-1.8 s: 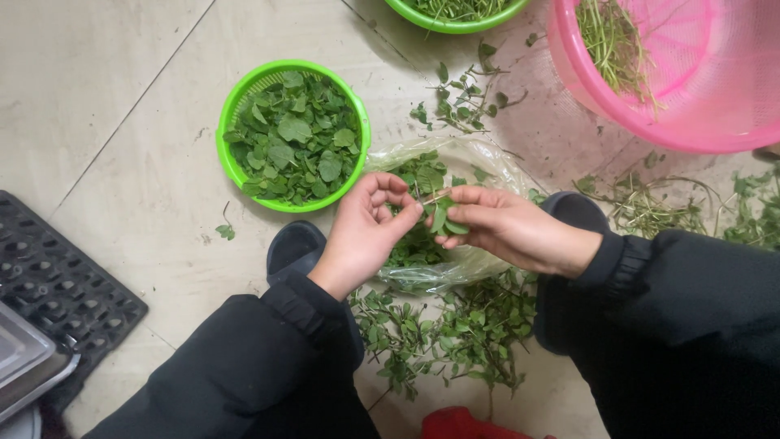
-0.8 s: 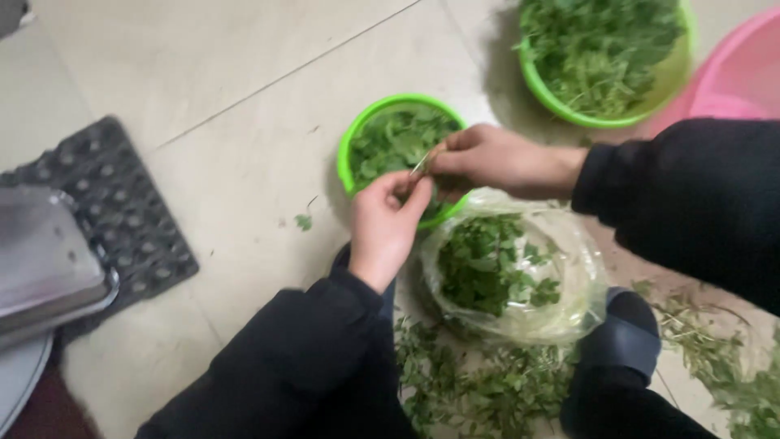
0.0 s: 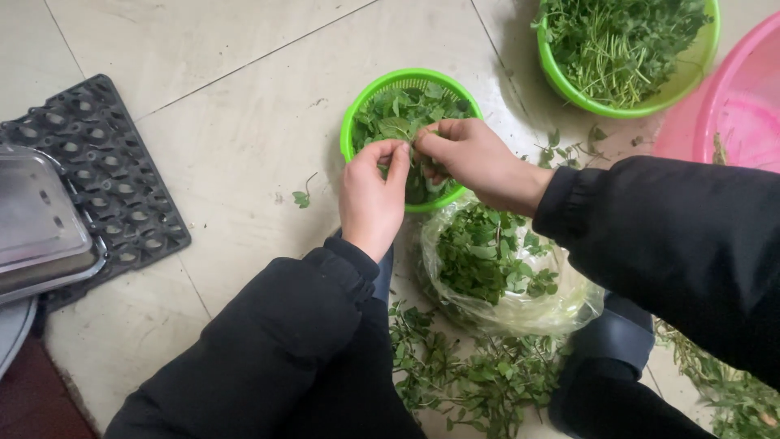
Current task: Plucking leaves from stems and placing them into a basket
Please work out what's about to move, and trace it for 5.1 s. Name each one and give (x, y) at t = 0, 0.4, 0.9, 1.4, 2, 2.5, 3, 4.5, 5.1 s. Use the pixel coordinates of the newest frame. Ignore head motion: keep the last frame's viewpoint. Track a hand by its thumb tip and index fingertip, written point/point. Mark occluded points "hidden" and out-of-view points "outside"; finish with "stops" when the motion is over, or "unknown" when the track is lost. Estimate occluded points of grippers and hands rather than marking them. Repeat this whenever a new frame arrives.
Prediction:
left hand: (404, 152)/(406, 151) (396, 148)/(406, 154) (398, 147)/(406, 152) (403, 153)/(410, 154) (497, 251)/(512, 246) (461, 245)/(476, 233) (461, 248)/(472, 236) (490, 273)/(491, 235) (501, 267)/(501, 262)
right hand: (408, 140)/(413, 151) (420, 121)/(424, 115) (414, 150)/(413, 145) (427, 138)/(426, 103) (554, 224)/(543, 228) (507, 259)/(505, 241) (529, 242)/(528, 235) (521, 267)/(518, 264) (515, 275)/(512, 278)

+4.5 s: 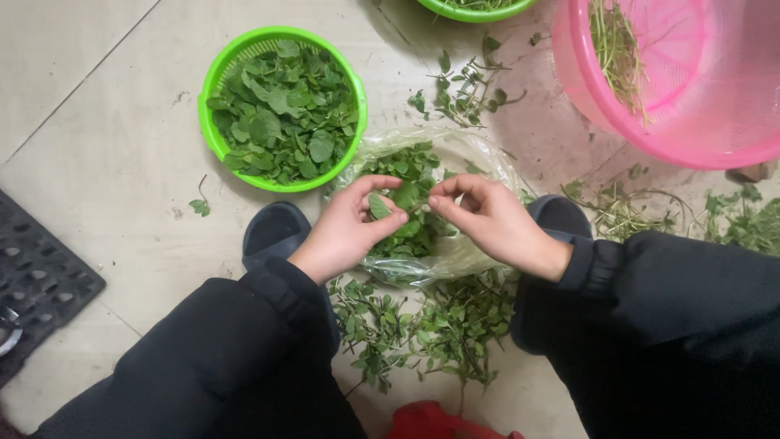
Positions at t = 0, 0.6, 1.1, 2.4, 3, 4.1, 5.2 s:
large leafy sprig with dark stem: (412, 204) (417, 210) (412, 212) (410, 215) (400, 201) (419, 189) (418, 191)
left hand: (402, 222)/(397, 180) (406, 215)/(407, 209) (405, 217)/(403, 218) (406, 221)/(420, 203) (410, 211)/(410, 195) (285, 140)/(287, 105) (341, 155)/(349, 143)
right hand: (435, 206)/(435, 202) (430, 216)/(431, 220) (426, 217)/(427, 219) (424, 187)/(415, 184) (427, 187)/(413, 186) (449, 184)/(453, 201) (433, 188)/(428, 193)

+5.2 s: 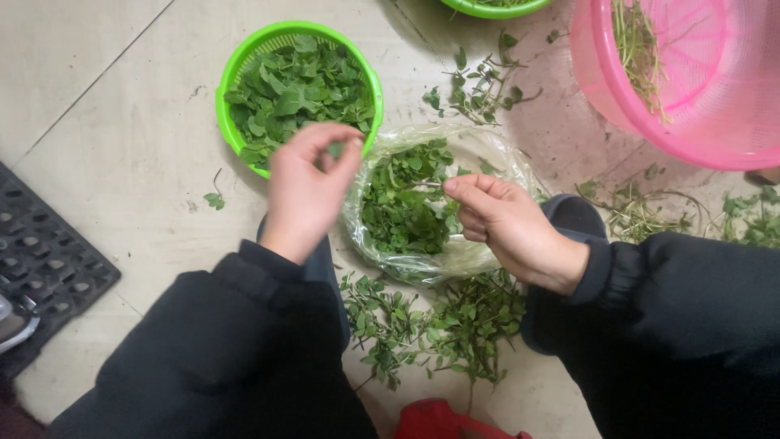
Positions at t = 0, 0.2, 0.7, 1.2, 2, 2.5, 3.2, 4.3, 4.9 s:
large leafy sprig with dark stem: (429, 185) (427, 183) (427, 187) (421, 190) (420, 189) (425, 188) (424, 188) (534, 92) hidden
left hand: (352, 148)/(360, 136) (313, 133)/(313, 106) (392, 188)/(419, 179) (395, 191)/(396, 187) (386, 182)/(393, 174) (398, 197)/(402, 192) (393, 194)/(394, 189) (288, 103)/(287, 81) (332, 122)/(333, 104)
right hand: (445, 182)/(439, 188) (444, 180)/(439, 184) (440, 191)/(437, 187) (439, 199)/(438, 196) (442, 191)/(439, 190) (445, 186)/(442, 185) (447, 184)/(445, 186) (532, 95)/(532, 97) (462, 233)/(471, 227)

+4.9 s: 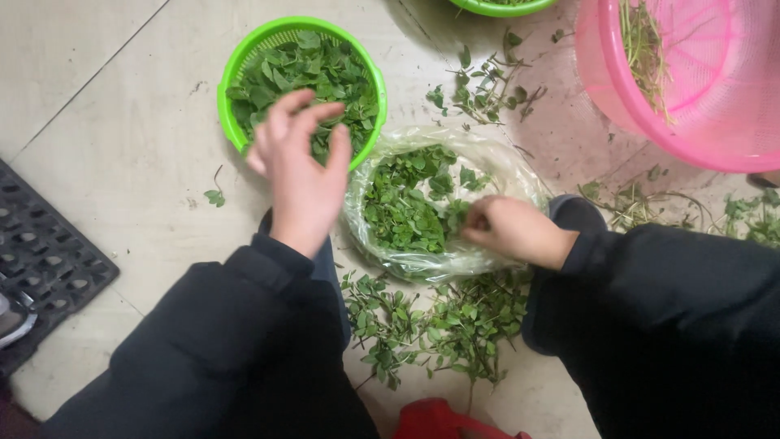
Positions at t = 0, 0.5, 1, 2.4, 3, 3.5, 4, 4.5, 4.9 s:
small leafy sprig: (457, 216) (456, 219) (444, 200) (435, 197) (439, 215) (439, 217) (434, 211) (434, 208) (496, 118)
left hand: (340, 127)/(341, 109) (400, 181)/(417, 175) (418, 195)/(428, 188) (406, 190)/(408, 182) (422, 215)/(450, 190) (430, 217)/(419, 211) (425, 209)/(420, 201) (426, 202)/(425, 199) (320, 112)/(320, 108)
right hand: (466, 238)/(475, 232) (465, 230)/(477, 227) (449, 221)/(456, 219) (450, 212)/(451, 221) (444, 235)/(448, 238) (448, 227)/(454, 245) (437, 214)/(437, 232) (440, 210)/(440, 225) (500, 113)/(492, 130)

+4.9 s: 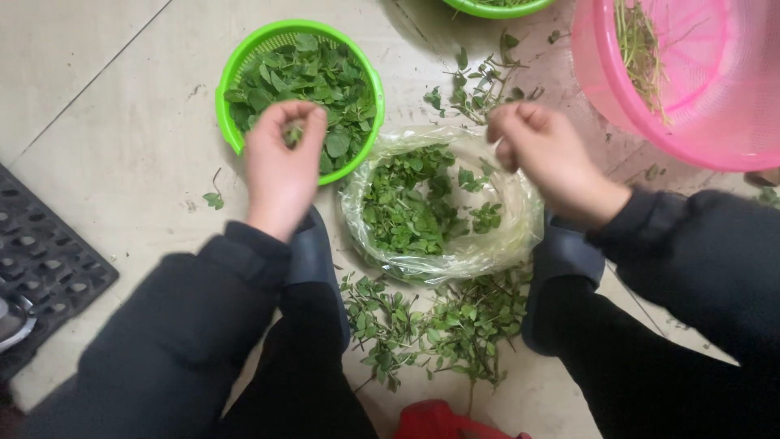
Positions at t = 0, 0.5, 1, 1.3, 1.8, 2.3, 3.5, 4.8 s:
short leafy sprig: (486, 217) (486, 217) (486, 217) (481, 207) (434, 193) (433, 179) (476, 127) (532, 76)
left hand: (315, 113)/(315, 109) (312, 117)/(318, 90) (396, 174)/(411, 158) (404, 183)/(417, 173) (427, 210)/(428, 192) (420, 192)/(424, 174) (380, 143)/(385, 136) (299, 98)/(286, 114)
right hand: (495, 113)/(487, 129) (520, 126)/(519, 112) (500, 209)/(491, 185) (496, 213)/(491, 192) (444, 203)/(449, 197) (449, 186)/(444, 180) (476, 141)/(477, 137) (538, 73)/(542, 86)

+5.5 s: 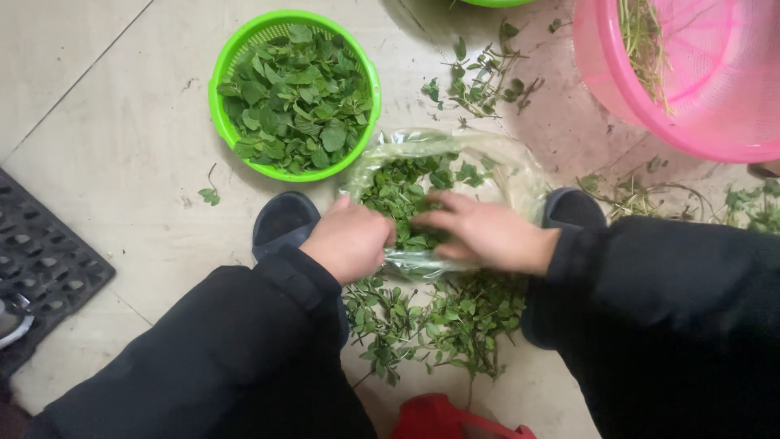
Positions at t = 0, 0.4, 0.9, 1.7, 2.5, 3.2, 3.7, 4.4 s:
bushy green sprig: hidden hidden hidden hidden (427, 202) (425, 213) (441, 204) (435, 216)
left hand: (379, 247)/(380, 254) (370, 276)/(373, 276) (405, 306)/(440, 299) (407, 277)/(431, 255) (406, 206)/(410, 192) (436, 239)/(442, 188) (424, 244)/(415, 246) (424, 213)/(427, 202)
right hand: (443, 246)/(422, 220) (446, 234)/(445, 222) (444, 263)/(414, 227) (490, 153)/(478, 148) (443, 220)/(448, 165) (446, 222)/(445, 215) (468, 182)/(460, 186) (450, 209)/(452, 203)

